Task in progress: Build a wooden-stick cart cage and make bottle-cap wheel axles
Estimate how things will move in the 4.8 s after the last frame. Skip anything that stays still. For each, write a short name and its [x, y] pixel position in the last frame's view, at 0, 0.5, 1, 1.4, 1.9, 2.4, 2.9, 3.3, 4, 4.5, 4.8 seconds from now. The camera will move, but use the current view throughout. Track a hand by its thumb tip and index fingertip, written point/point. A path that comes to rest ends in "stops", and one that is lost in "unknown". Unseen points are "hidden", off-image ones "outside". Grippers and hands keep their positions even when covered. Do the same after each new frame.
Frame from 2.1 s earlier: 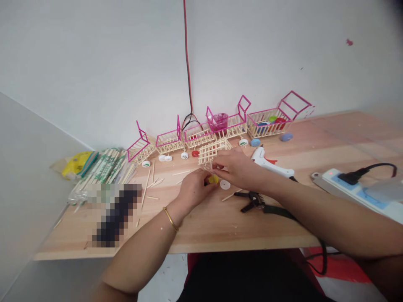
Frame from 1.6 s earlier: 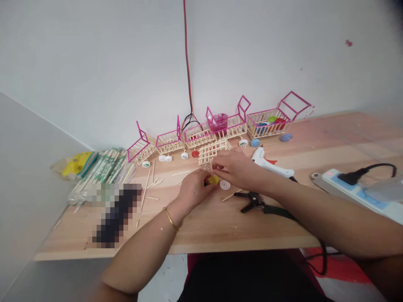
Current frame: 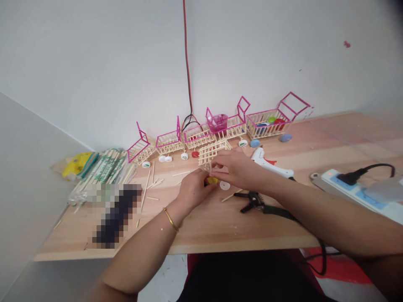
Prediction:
right hand: [211, 173]/[214, 172] [210, 169]/[216, 172] [211, 168]/[218, 172] [211, 169]/[218, 172] [211, 169]/[218, 172] [211, 169]/[218, 172] [211, 169]/[219, 172] [211, 169]/[219, 172] [210, 168]/[217, 172] [210, 167]/[218, 170] [213, 165]/[221, 168]

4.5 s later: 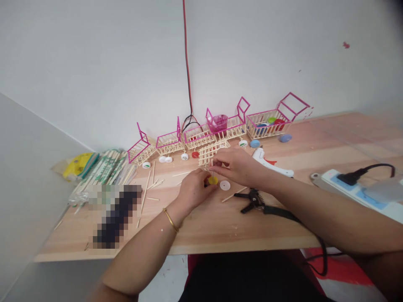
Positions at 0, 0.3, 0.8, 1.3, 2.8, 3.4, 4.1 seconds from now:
yellow bottle cap: [213, 180] [213, 179] [204, 166] [195, 158] [208, 166] [206, 169] [203, 164]
wooden axle stick: [210, 170] [214, 164] [225, 151] [216, 158] [226, 164] stops
left hand: [215, 185]/[211, 181] [216, 183]/[211, 178] [211, 172]/[204, 162] [200, 164]/[197, 151] [200, 168]/[206, 162] [203, 168]/[205, 164] [205, 169]/[203, 159]
right hand: [210, 168]/[218, 170] [213, 165]/[221, 168] [220, 156]/[222, 153] [230, 160]/[227, 148] [236, 164]/[234, 167] [234, 168]/[231, 167] [236, 164]/[234, 165]

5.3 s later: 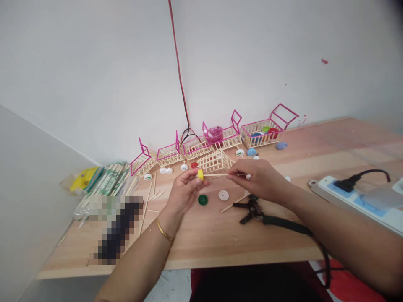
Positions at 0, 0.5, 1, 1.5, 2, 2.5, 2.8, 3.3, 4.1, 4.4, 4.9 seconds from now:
yellow bottle cap: [200, 174] [201, 175] [201, 175] [199, 175] [208, 227] [203, 212] [198, 208] [203, 213] [199, 209] [198, 211] [201, 216]
wooden axle stick: [220, 175] [221, 175] [222, 174] [222, 168] [219, 203] [205, 191] [198, 185] [204, 190] [198, 186] [199, 190] [204, 193]
dark green bottle cap: [202, 200] [202, 200] [202, 200] [202, 200] [202, 200] [202, 200] [202, 200] [206, 203] [213, 207] [215, 196] [221, 180]
left hand: [201, 180]/[200, 171] [202, 181]/[200, 171] [200, 178]/[202, 169] [197, 175]/[202, 172] [213, 197]/[221, 194] [208, 185]/[208, 182] [200, 179]/[202, 173] [206, 183]/[207, 178] [201, 178]/[202, 175] [203, 178]/[203, 177] [209, 183]/[208, 184]
right hand: [231, 175]/[231, 178] [231, 175]/[232, 179] [233, 174]/[232, 177] [234, 168]/[231, 161] [224, 187]/[224, 192] [223, 189]/[218, 190] [224, 198]/[219, 193] [224, 197]/[217, 196] [213, 212]/[209, 211] [218, 203]/[206, 195] [225, 189]/[215, 179]

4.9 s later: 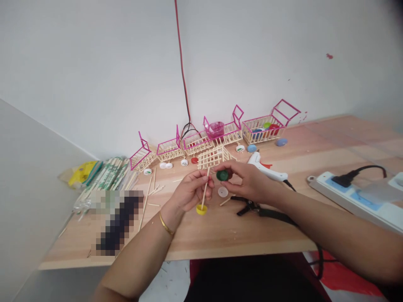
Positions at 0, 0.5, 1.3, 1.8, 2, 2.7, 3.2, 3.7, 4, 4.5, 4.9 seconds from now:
yellow bottle cap: [201, 209] [210, 196] [209, 192] [209, 192] [208, 192] [209, 193] hidden hidden hidden hidden hidden
wooden axle stick: [205, 187] [208, 180] [207, 178] [209, 180] [206, 179] [203, 182] hidden hidden hidden [198, 184] [199, 184]
dark green bottle cap: [222, 174] [223, 177] [224, 177] [223, 176] [223, 177] [218, 178] stops
left hand: [210, 177]/[209, 178] [211, 180]/[210, 177] [213, 181]/[209, 178] [213, 181]/[215, 180] [212, 180]/[211, 181] [213, 183]/[219, 174] [217, 188]/[221, 175] [218, 190]/[219, 175] [218, 191]/[217, 175] [220, 191]/[216, 173] [218, 187]/[215, 171]

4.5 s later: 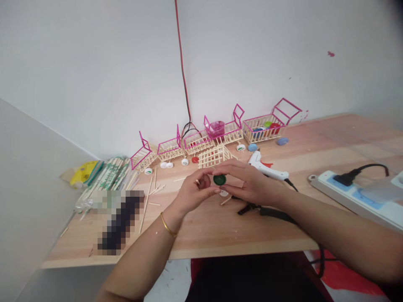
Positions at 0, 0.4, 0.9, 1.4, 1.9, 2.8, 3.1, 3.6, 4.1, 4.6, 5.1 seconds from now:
yellow bottle cap: hidden hidden hidden [186, 183] [184, 184] [186, 181] [188, 157] [181, 160] [189, 164] [183, 159] [183, 160]
wooden axle stick: [199, 183] [200, 184] [201, 184] [202, 185] [201, 186] [202, 186] [207, 163] [201, 169] [202, 172] [197, 168] [199, 169]
dark green bottle cap: [219, 179] [217, 180] [215, 184] stops
white hot glue gun: [264, 168] [264, 168] [264, 168] [264, 168] [264, 168] [264, 168] [264, 168] [264, 168] [264, 168] [264, 168] [258, 160]
left hand: [221, 190]/[217, 172] [219, 186]/[216, 170] [219, 190]/[220, 176] [216, 191]/[217, 183] [213, 193]/[217, 181] [217, 190]/[217, 183] [214, 184]/[217, 179] [208, 174]/[210, 170] [209, 175]/[210, 175] [205, 172]/[206, 175] [204, 171]/[206, 176]
right hand: [223, 187]/[212, 177] [221, 187]/[210, 175] [225, 187]/[213, 179] [222, 188]/[214, 190] [223, 191]/[210, 183] [218, 190]/[222, 195] [223, 169]/[226, 174] [218, 178]/[222, 188] [225, 173]/[221, 174] [258, 156]/[259, 149] [262, 165]/[263, 163]

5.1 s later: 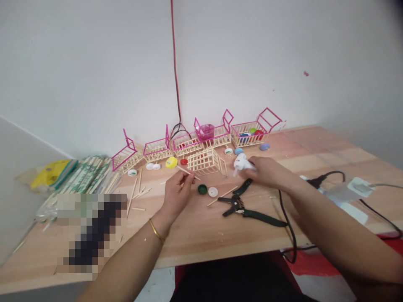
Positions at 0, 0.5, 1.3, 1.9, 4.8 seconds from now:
yellow bottle cap: [171, 162] [170, 161] [172, 163] [174, 164] [192, 173]
wooden axle stick: [187, 172] [184, 171] [186, 172] [187, 173] [198, 181]
white hot glue gun: [244, 164] [238, 168] [227, 184] [227, 185] hidden
left hand: [193, 174]/[194, 179] [191, 173]/[192, 178] [192, 175]/[192, 179] [192, 175]/[193, 177] [200, 183]/[200, 186]
right hand: [247, 169]/[248, 167] [236, 178]/[229, 178] [224, 192]/[227, 193] [223, 192]/[229, 195] unknown

